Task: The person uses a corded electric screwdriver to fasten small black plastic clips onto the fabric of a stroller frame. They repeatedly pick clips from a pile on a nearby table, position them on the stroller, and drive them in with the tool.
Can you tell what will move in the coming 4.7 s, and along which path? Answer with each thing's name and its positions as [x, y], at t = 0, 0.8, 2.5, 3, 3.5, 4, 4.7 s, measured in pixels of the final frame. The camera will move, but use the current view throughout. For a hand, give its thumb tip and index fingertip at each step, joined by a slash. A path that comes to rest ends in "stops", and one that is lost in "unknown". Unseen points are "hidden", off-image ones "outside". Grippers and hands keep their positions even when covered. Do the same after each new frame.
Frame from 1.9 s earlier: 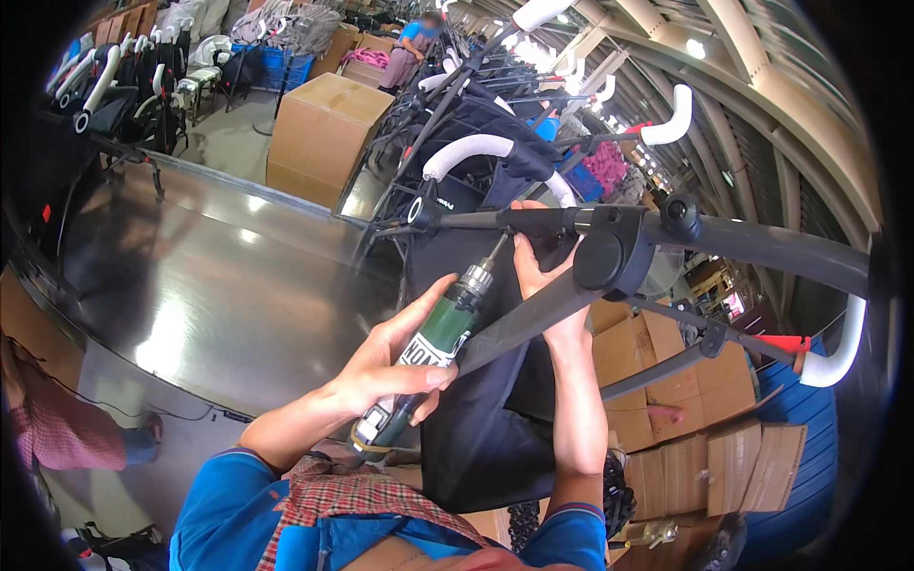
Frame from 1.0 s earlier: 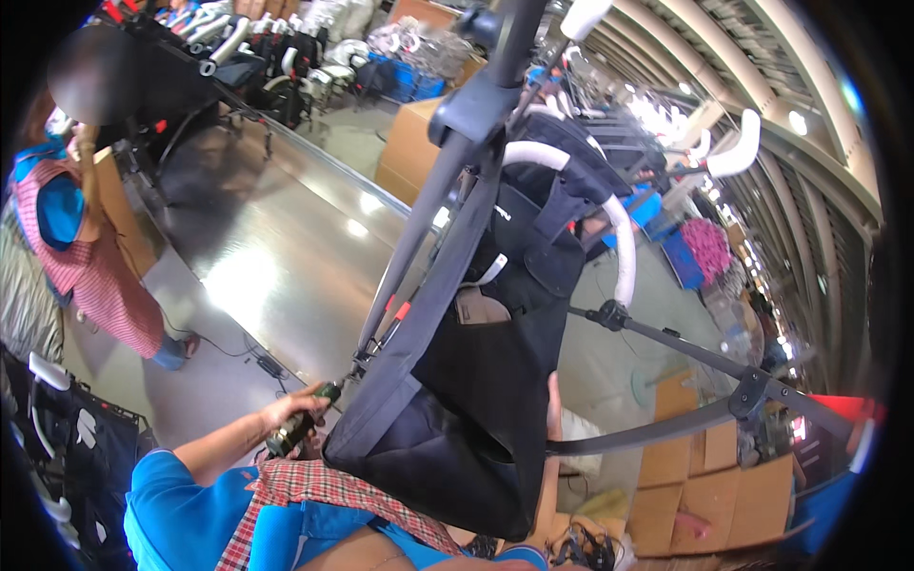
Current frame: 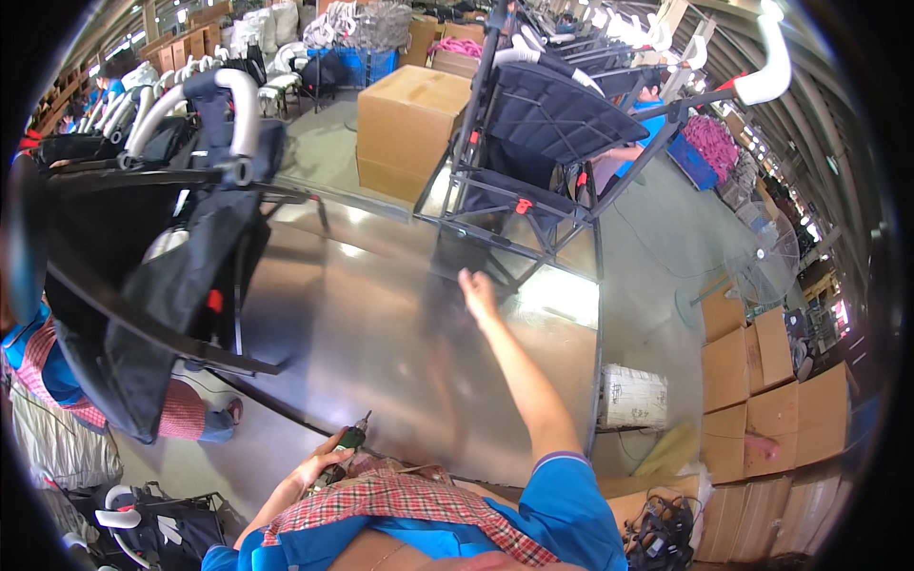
green corded electric screwdriver: [343, 448] [366, 443] outside outside outside outside [330, 533]
black stroller frame with white handles: [543, 143] [550, 239] [550, 391] stops
small black plastic clip: hidden hidden hidden hidden hidden [617, 556] [435, 470]
left hand: [347, 453]/[347, 431] [372, 450]/[370, 428] outside outside outside outside [314, 563]/[373, 485]
right hand: [459, 271]/[469, 278] [490, 347]/[498, 339] outside outside outside [610, 560]/[623, 553] [435, 481]/[437, 467]

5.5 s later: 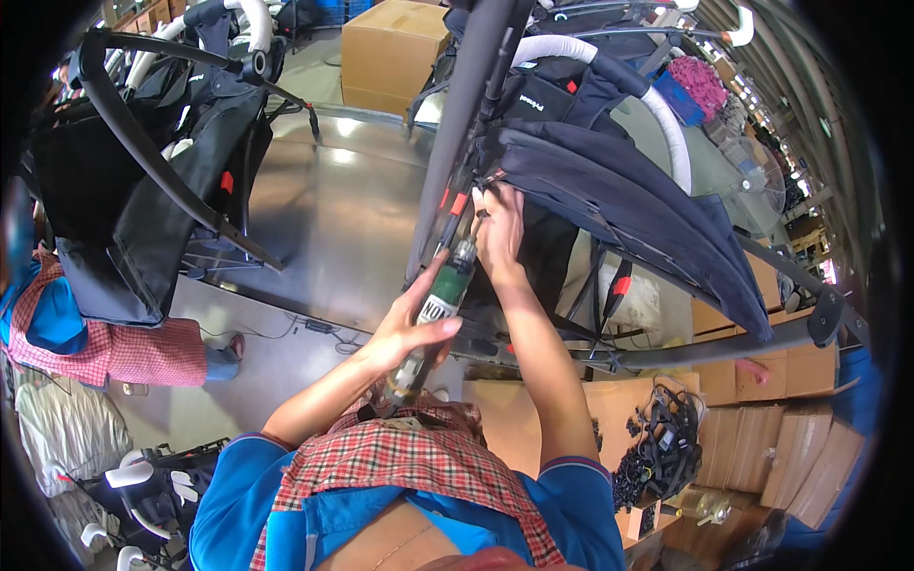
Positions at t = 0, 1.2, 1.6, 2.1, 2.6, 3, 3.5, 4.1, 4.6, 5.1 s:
green corded electric screwdriver: [436, 311] [458, 275] [459, 267] [494, 393] [558, 471] [588, 496] [589, 502] [577, 497] [580, 488] [536, 452]
black stroller frame with white handles: [578, 207] [564, 197] [574, 193] [570, 214] [568, 235] stops
small black plastic clip: [481, 213] [477, 183] [484, 179] hidden hidden hidden hidden hidden hidden hidden
small black plastic clip: hidden hidden hidden hidden hidden hidden hidden [615, 496] [633, 463] [625, 422]
small black screw: hidden hidden hidden hidden hidden [595, 507] [613, 500] [621, 492] [638, 476] [626, 430]
left hand: [458, 328]/[446, 260] [486, 288]/[455, 224] [482, 278]/[455, 221] [480, 414]/[524, 355] [568, 487]/[570, 452] [599, 513]/[592, 483] [594, 525]/[595, 490] [581, 517]/[590, 479] [586, 510]/[596, 466] [529, 480]/[573, 422]
right hand: [476, 195]/[479, 193] [486, 190]/[481, 191] [490, 185]/[484, 189] [444, 355]/[459, 319] [593, 517]/[597, 517] [602, 507]/[603, 505] [616, 500]/[615, 495] [611, 496]/[615, 494] [628, 466]/[633, 463] [635, 424]/[624, 423]

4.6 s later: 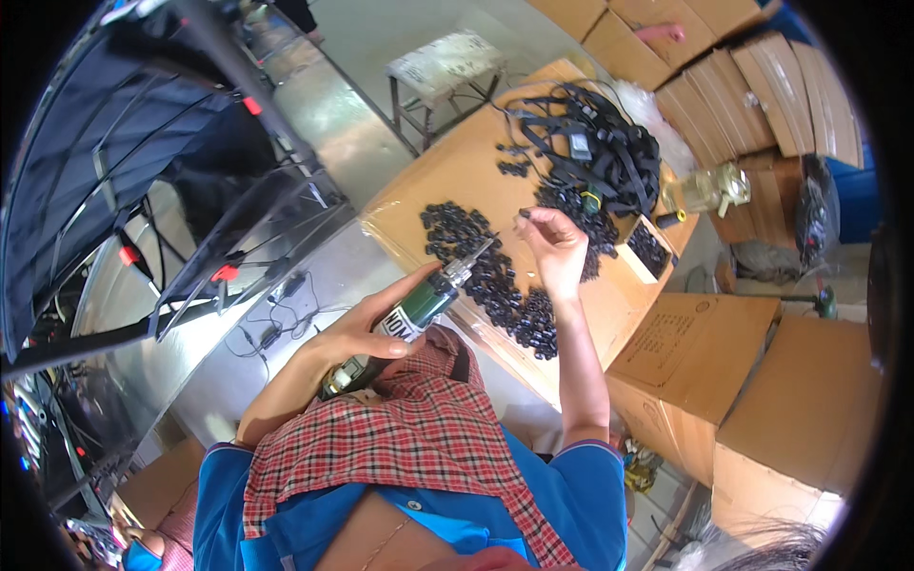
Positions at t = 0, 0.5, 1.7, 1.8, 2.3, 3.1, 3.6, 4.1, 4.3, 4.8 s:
green corded electric screwdriver: [403, 320] [260, 342] [211, 312] [206, 312] [201, 313] [200, 274] [233, 200] [239, 194] stops
black stroller frame with white handles: [129, 178] [129, 178] [129, 178] [129, 178] [169, 157] [161, 163] [159, 163] [159, 162] [162, 159] [169, 158]
small black plastic clip: [524, 214] [347, 208] [234, 191] [224, 189] [201, 197] [196, 155] [232, 108] [250, 106] hidden hidden
small black screw: [496, 237] [309, 230] hidden hidden hidden hidden hidden hidden hidden hidden
left hand: [408, 351]/[436, 267] [250, 381]/[292, 270] [195, 363]/[228, 245] [192, 355]/[218, 242] [186, 357]/[205, 246] [197, 287]/[205, 205] [253, 186]/[222, 158] [261, 183]/[225, 156] stops
right hand: [520, 222]/[524, 213] [357, 199]/[352, 209] [332, 88]/[314, 76] [323, 96]/[272, 108] [248, 78]/[243, 73] [246, 94]/[245, 80] [232, 109]/[235, 92] [254, 117]/[240, 99] [260, 110]/[250, 98] [258, 96]/[255, 90]

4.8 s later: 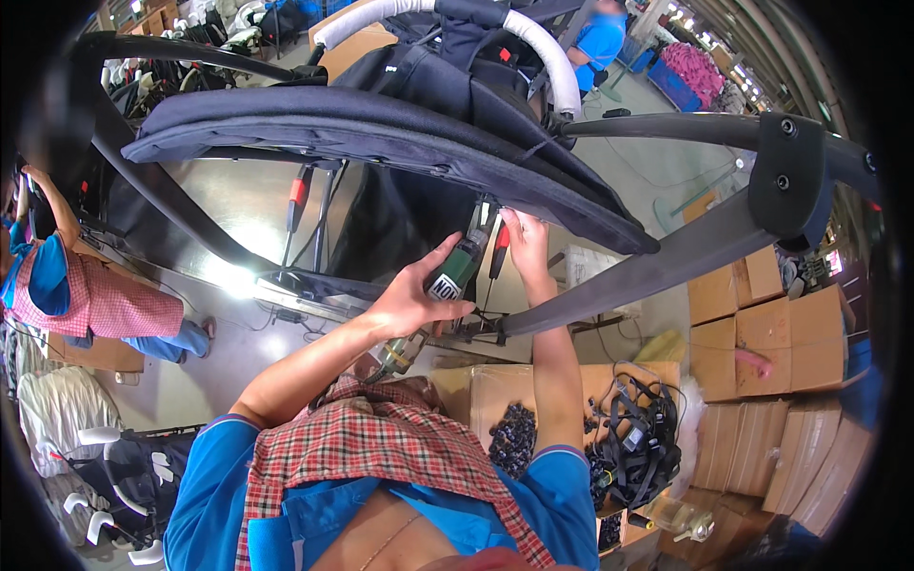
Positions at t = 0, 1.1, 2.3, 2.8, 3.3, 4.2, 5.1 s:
green corded electric screwdriver: [444, 287] [150, 321] [261, 252] [304, 329] [364, 413] [443, 516] [447, 515]
black stroller frame with white handles: [408, 167] [425, 167] [424, 218] [409, 247] [408, 237] stops
left hand: [469, 311]/[458, 240] [132, 334]/[173, 322] [312, 213]/[317, 221] [252, 246]/[270, 253] [395, 422]/[398, 401] [440, 548]/[477, 503] [444, 545]/[476, 496]
right hand: [506, 210]/[507, 200] [521, 226]/[509, 217] [519, 243]/[518, 244] [601, 366]/[589, 362] [542, 519]/[545, 519] [528, 515]/[527, 505] [579, 501]/[583, 497]

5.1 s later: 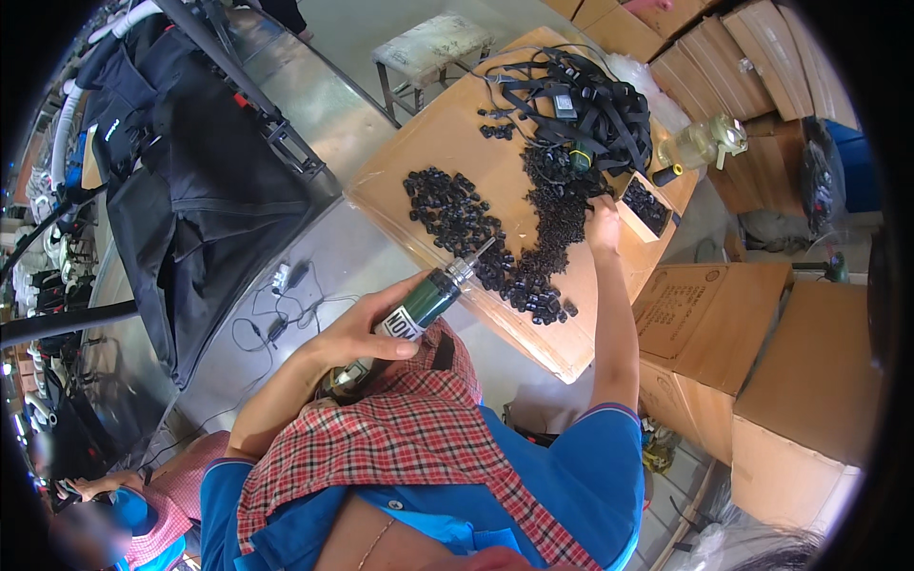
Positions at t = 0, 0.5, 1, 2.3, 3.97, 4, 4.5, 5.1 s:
green corded electric screwdriver: [404, 320] [392, 312] [268, 343] [93, 394] [45, 383] [44, 384] [42, 379] [248, 389]
black stroller frame with white handles: [179, 178] [179, 178] [179, 178] [88, 216] [54, 246] [52, 244] [72, 240] [169, 172]
small black plastic clip: [590, 204] [535, 162] [349, 136] [50, 305] hidden hidden hidden hidden
small black screw: [493, 240] [488, 206] [296, 174] hidden hidden hidden hidden hidden
left hand: [415, 353]/[431, 278] [400, 350]/[423, 263] [288, 395]/[279, 260] [104, 434]/[83, 342] [40, 396]/[27, 334] [40, 393]/[27, 341] [41, 387]/[23, 343] [222, 380]/[233, 371]
right hand: [592, 207]/[591, 200] [546, 169]/[539, 151] [363, 119]/[334, 119] unknown

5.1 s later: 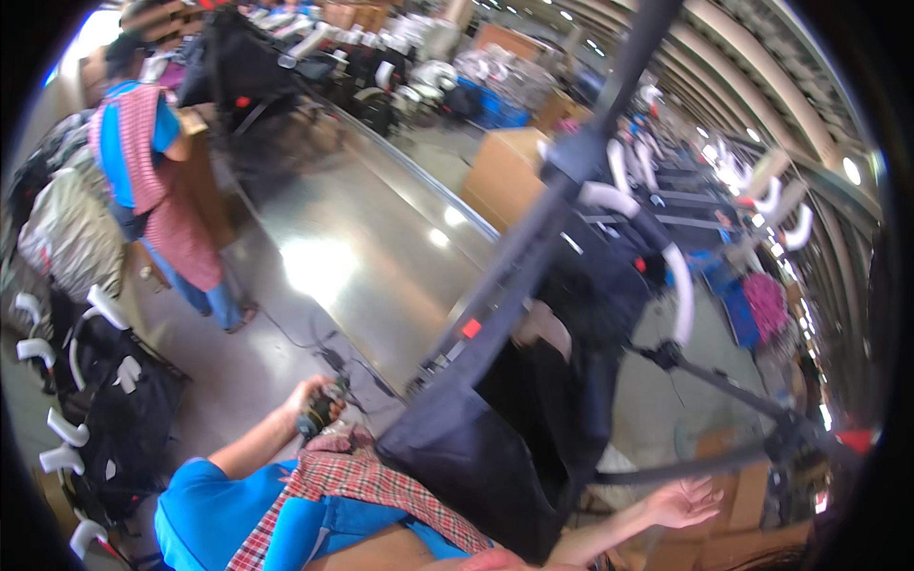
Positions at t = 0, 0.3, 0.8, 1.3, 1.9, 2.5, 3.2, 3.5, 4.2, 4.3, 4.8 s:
green corded electric screwdriver: [320, 408] [296, 415] [282, 311] [370, 330] [433, 340] [427, 327] [393, 257] [405, 278] [389, 318] [386, 316] [304, 422]
black stroller frame with white handles: [536, 335] [528, 304] [395, 185] [327, 134] stops
black stroller frame with white handles: hidden hidden [615, 228] [615, 228] [655, 241] [589, 224] [505, 227] [514, 300] [518, 371] [514, 372] [484, 355]
left hand: [328, 378]/[337, 392] [297, 386]/[306, 400] [280, 277]/[296, 293] [388, 290]/[402, 303] [439, 318]/[449, 335] [451, 303]/[444, 306] [423, 227]/[417, 245] [443, 253]/[432, 285] [465, 303]/[455, 312] [463, 301]/[456, 311] [342, 406]/[342, 411]
right hand: [712, 488]/[708, 475] [600, 385]/[590, 378] [451, 220]/[452, 230] [364, 338]/[363, 288] [686, 288]/[682, 293] [574, 280]/[562, 287] [639, 299]/[613, 290] [586, 358]/[571, 357] [596, 409]/[584, 410] [595, 411]/[583, 413] outside

